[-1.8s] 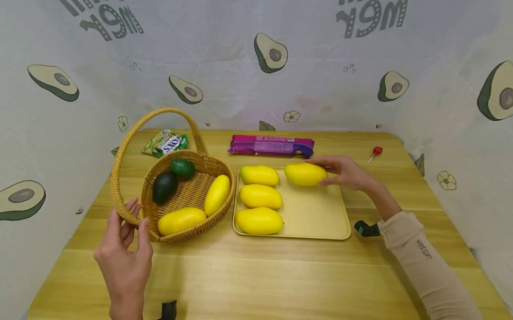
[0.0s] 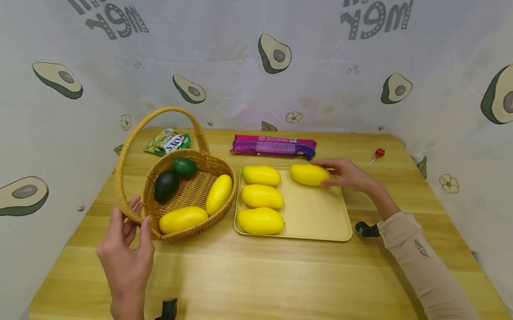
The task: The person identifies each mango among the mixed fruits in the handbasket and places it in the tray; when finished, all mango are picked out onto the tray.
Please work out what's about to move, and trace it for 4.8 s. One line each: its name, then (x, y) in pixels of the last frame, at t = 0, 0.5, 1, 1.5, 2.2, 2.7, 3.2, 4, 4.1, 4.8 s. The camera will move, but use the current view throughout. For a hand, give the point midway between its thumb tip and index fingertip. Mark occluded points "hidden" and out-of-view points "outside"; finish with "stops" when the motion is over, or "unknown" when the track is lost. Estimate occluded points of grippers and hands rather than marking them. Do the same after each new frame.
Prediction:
yellow mango: (183, 219) (183, 219) (183, 219) (183, 219) (183, 219) (183, 219) (171, 206) (174, 207) (175, 206) (172, 199)
yellow mango: (219, 194) (219, 194) (219, 194) (198, 192) (209, 187) stops
right hand: (327, 174) (327, 171) (281, 162) (214, 190) (195, 182) (183, 179) (185, 186) (192, 192) (193, 192) (189, 182)

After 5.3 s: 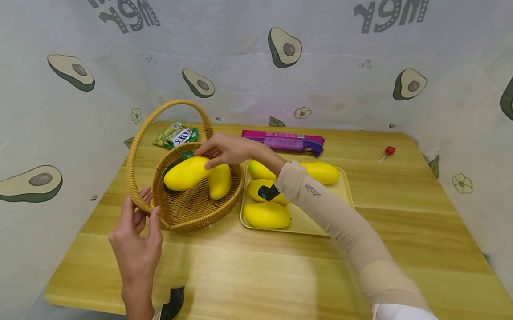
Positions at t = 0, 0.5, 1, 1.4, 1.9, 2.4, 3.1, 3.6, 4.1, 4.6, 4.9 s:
yellow mango: (188, 173) (213, 171) (242, 182) (269, 184) (303, 187) (320, 192) (320, 193) (319, 193) (320, 193) (326, 197) (326, 197)
right hand: (206, 163) (238, 161) (272, 175) (300, 180) (331, 186) (349, 192) (348, 194) (348, 194) (349, 194) (333, 180) (259, 185)

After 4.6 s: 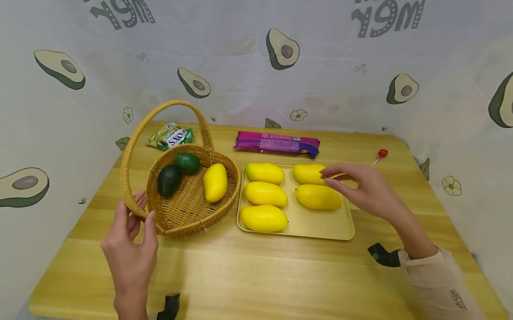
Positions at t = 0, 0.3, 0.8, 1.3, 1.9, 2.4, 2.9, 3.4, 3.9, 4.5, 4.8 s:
yellow mango: (216, 182) (216, 182) (198, 182) (200, 179) (199, 182) (199, 184) (201, 180) (213, 166) (257, 164) (310, 194) (316, 208)
right hand: (331, 182) (258, 187) (208, 193) (205, 166) (204, 177) (205, 179) (206, 178) (220, 165) (272, 161) (325, 195) (331, 208)

